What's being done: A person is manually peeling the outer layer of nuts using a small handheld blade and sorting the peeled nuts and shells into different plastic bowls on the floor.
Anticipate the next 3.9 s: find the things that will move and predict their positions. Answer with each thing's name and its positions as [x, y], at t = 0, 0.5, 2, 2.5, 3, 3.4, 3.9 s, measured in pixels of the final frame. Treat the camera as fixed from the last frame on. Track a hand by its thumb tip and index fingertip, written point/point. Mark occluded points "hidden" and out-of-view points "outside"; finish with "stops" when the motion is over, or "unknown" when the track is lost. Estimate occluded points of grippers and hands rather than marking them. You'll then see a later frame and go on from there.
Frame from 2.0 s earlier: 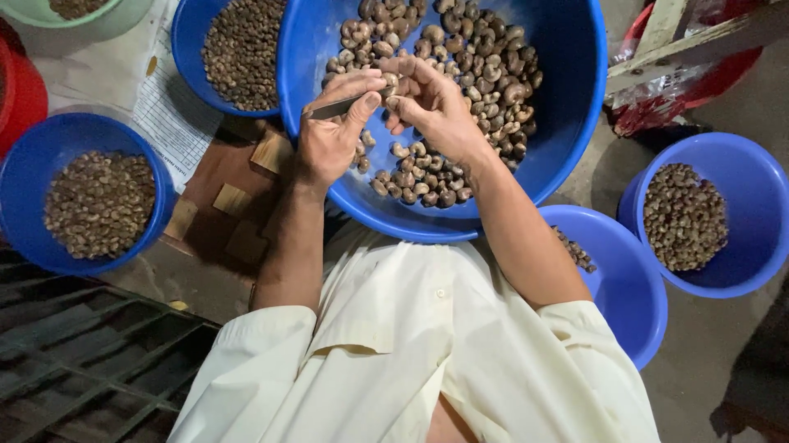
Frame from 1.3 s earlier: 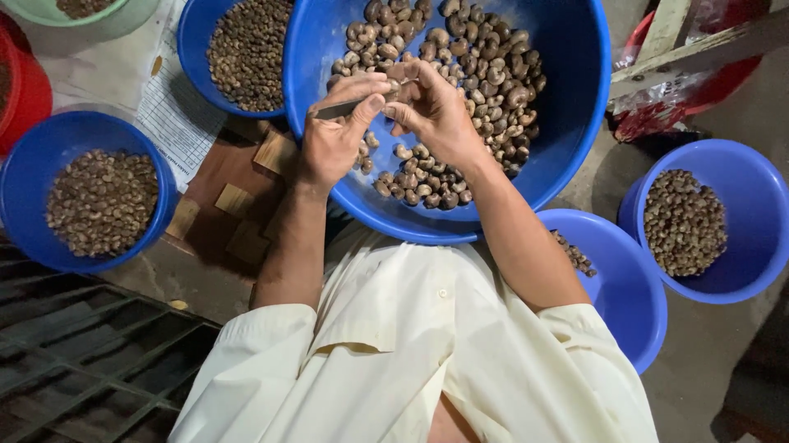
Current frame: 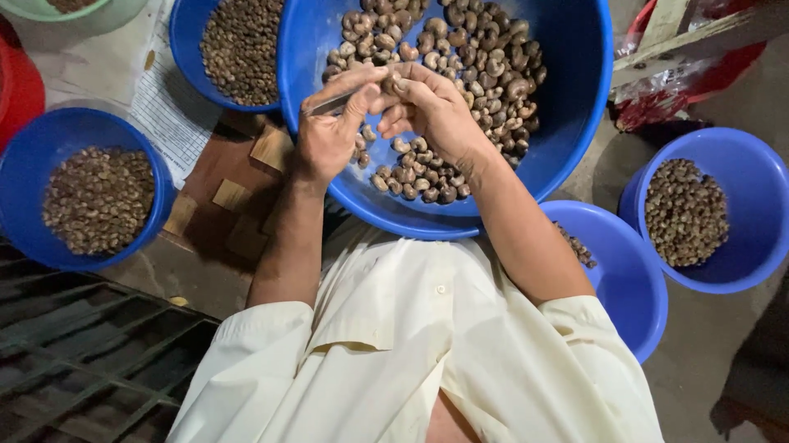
small dark peeling blade: [333, 103] [329, 98] [312, 91] [314, 85] [317, 96] [336, 102] [324, 101]
brown cashew nut: hidden hidden hidden hidden [370, 73] [386, 83] [381, 84]
left hand: [372, 93]/[377, 73] [371, 89]/[374, 76] [346, 71]/[350, 51] [356, 60]/[363, 44] [361, 81]/[368, 70] [376, 93]/[383, 80] [369, 91]/[377, 76]
right hand: [402, 81]/[381, 76] [615, 175]/[616, 162] [386, 120]/[382, 96] [365, 124]/[370, 120] [384, 68]/[374, 52] [384, 96]/[381, 58] [377, 105]/[381, 59]

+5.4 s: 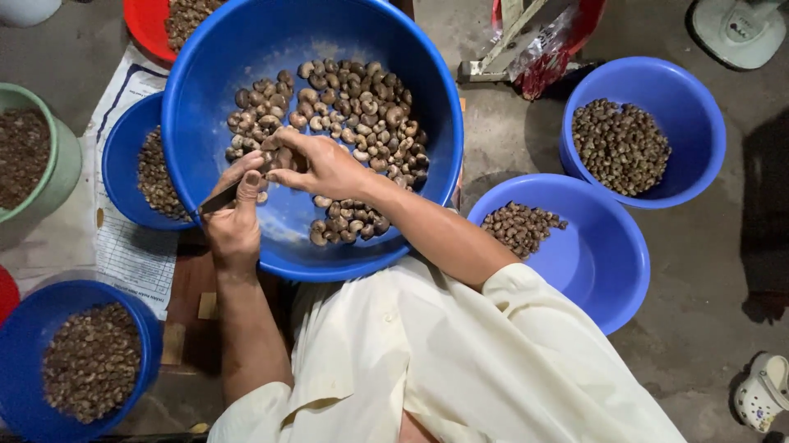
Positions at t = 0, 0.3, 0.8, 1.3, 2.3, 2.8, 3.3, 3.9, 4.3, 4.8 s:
small dark peeling blade: [219, 199] [213, 202] [210, 200] [218, 201] [206, 206] [221, 204] [232, 197] [235, 203] [230, 201] [237, 201]
brown cashew nut: [268, 161] [266, 164] [265, 164] [268, 162] [262, 159] [274, 160] [329, 132] hidden hidden hidden
left hand: [254, 174]/[259, 164] [245, 173]/[252, 162] [243, 174]/[248, 163] [254, 174]/[258, 164] [238, 178]/[245, 168] [256, 178]/[258, 164] [265, 174]/[265, 161] [269, 182]/[268, 170] [261, 180]/[256, 167] [262, 173]/[267, 163]
right hand: [276, 171]/[274, 151] [278, 171]/[268, 152] [278, 170]/[266, 145] [273, 175]/[268, 152] [266, 176]/[274, 150] [279, 173]/[284, 148] [330, 141]/[340, 116] [532, 227]/[542, 229] [446, 143]/[438, 122] [318, 226]/[311, 227]

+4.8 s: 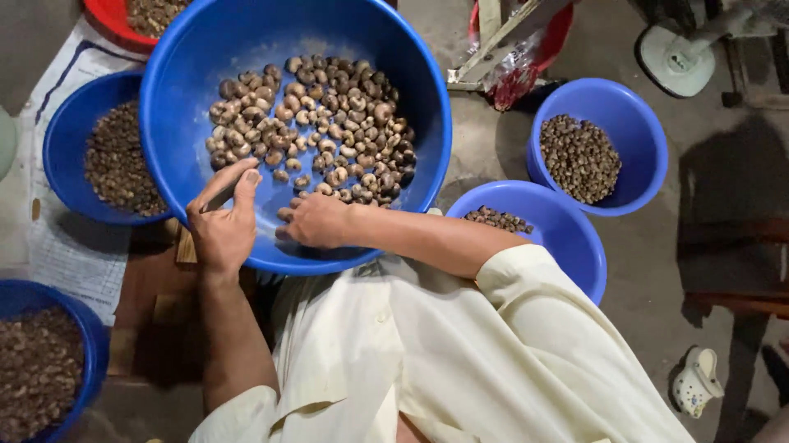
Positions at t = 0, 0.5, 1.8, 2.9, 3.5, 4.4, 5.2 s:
small dark peeling blade: [219, 199] [226, 197] [197, 202] [193, 204] [190, 204] [190, 206] [181, 208]
left hand: [248, 171]/[253, 161] [255, 173]/[259, 164] [230, 174]/[236, 159] [226, 173]/[232, 159] [225, 173]/[229, 162] [231, 178]/[234, 165] [220, 177]/[224, 163]
right hand: [294, 230]/[287, 230] [301, 210]/[297, 202] [266, 157]/[242, 140] [263, 167]/[244, 141] [256, 172]/[253, 158] [248, 173]/[236, 147] [248, 176]/[233, 141]

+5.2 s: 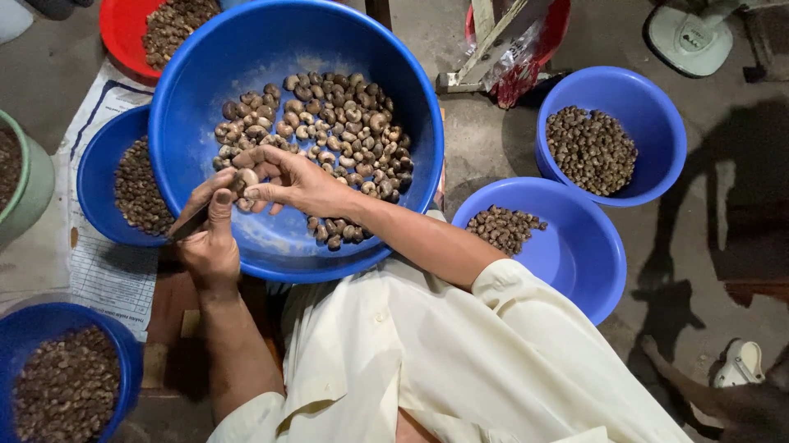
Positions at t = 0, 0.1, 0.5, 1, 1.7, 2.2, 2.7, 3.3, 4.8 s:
small dark peeling blade: [191, 224] [194, 223] [189, 225] [158, 248] [167, 245] [171, 235] [176, 226] [188, 226] [189, 233]
pale brown cashew nut: [248, 180] [248, 180] [253, 169] [474, 164] hidden hidden hidden hidden hidden
left hand: [225, 192]/[228, 180] [226, 191]/[229, 179] [215, 187]/[221, 176] [181, 217]/[190, 204] [183, 226]/[186, 209] [190, 213]/[196, 203] [201, 204]/[203, 195] [222, 199]/[221, 191] [220, 202]/[226, 185]
right hand: [253, 190]/[238, 157] [254, 191]/[239, 158] [258, 182]/[248, 148] [462, 175]/[474, 152] [468, 183]/[482, 167] [237, 230]/[228, 221] [239, 227]/[246, 226] [250, 217]/[250, 203] [242, 189]/[231, 195]

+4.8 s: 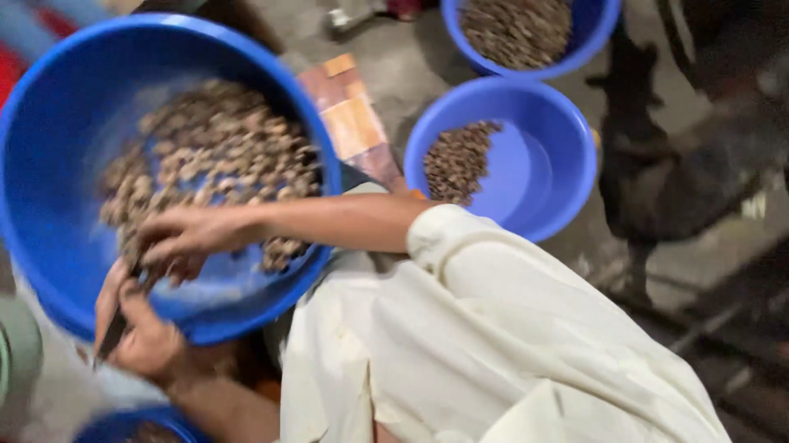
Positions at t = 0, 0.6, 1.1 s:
small dark peeling blade: [113, 332] [95, 346] [100, 346]
brown cashew nut: [137, 262] [118, 286] [120, 286]
left hand: [128, 289]/[123, 271] [98, 318]/[100, 297] [99, 325]/[101, 304]
right hand: [148, 262]/[144, 272] [126, 300]/[116, 298] [125, 305]/[103, 298]

